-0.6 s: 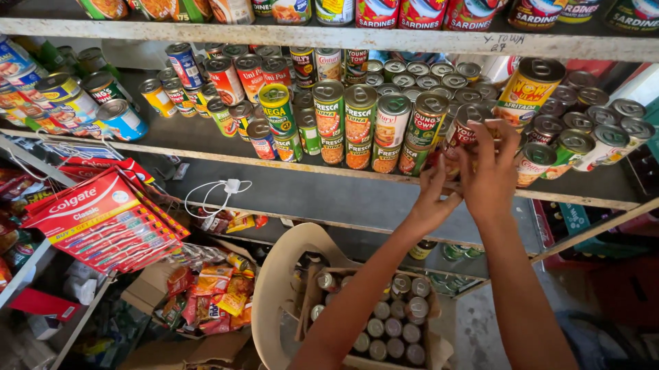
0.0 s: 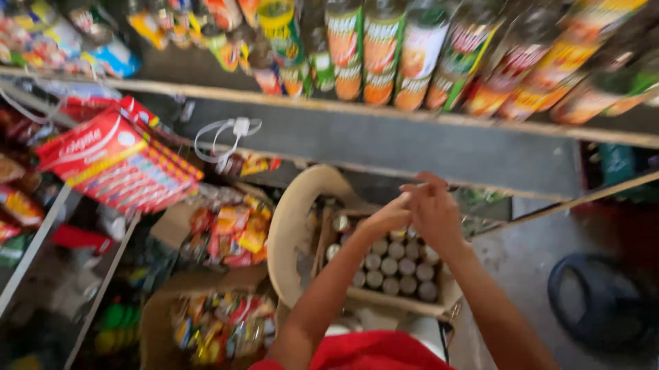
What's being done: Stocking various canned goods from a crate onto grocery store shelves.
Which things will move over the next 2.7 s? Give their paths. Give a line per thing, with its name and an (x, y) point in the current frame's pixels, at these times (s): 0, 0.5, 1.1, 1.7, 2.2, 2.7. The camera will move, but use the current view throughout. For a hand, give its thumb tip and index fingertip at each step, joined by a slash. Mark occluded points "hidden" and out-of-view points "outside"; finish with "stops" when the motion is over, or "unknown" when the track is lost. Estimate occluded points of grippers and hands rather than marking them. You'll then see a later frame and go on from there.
small orange-labeled can: (335, 252) (335, 252) (335, 252) (342, 248) (345, 253) (360, 250)
left hand: (429, 210)/(436, 185) (362, 262)/(356, 246) (357, 281)/(349, 251) (365, 273)/(367, 249) (355, 263)/(354, 246) (364, 270)/(354, 245)
right hand: (414, 203)/(406, 189) (390, 284)/(382, 271) (394, 279)/(394, 271) (393, 277)/(392, 271) (394, 279)/(394, 271) (387, 261)/(382, 246)

